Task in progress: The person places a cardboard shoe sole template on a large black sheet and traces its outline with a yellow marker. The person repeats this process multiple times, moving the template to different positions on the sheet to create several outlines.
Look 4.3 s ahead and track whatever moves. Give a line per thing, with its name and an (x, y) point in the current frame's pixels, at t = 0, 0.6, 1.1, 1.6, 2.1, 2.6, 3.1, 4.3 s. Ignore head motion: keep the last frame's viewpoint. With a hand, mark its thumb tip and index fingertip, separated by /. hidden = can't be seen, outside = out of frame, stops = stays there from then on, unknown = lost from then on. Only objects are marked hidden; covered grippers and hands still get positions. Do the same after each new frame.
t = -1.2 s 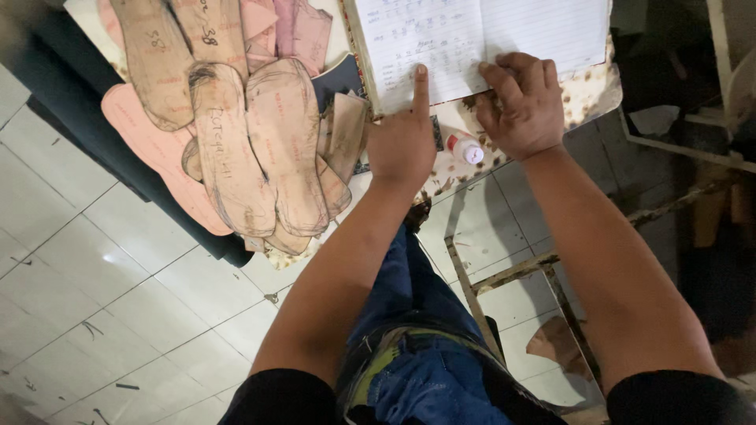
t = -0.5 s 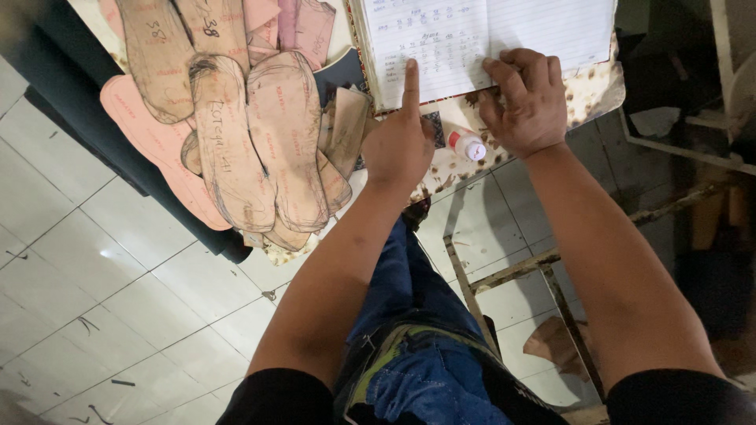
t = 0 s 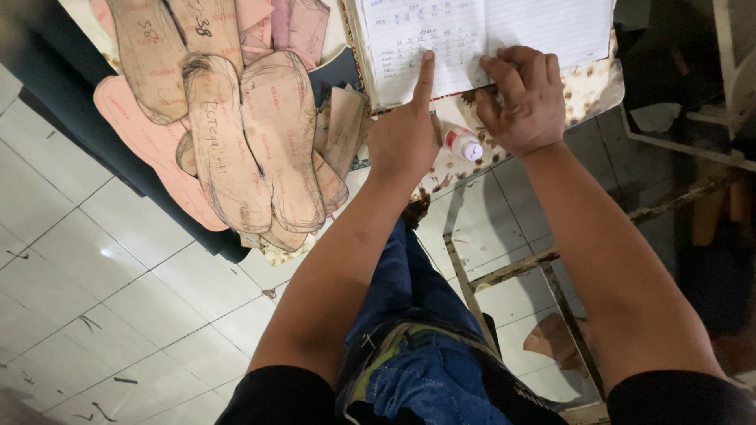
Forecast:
left hand: (428, 119)/(420, 54) (427, 121)/(418, 57) (427, 126)/(421, 60) (430, 123)/(426, 59) (428, 134)/(429, 65) (429, 133)/(432, 77) (429, 134)/(431, 79) (417, 128)/(416, 74)
right hand: (487, 92)/(489, 63) (487, 92)/(489, 64) (488, 91)/(489, 63) (488, 92)/(491, 64) (489, 92)/(491, 65) (490, 93)/(491, 66) (489, 94)/(490, 68) (513, 126)/(521, 101)

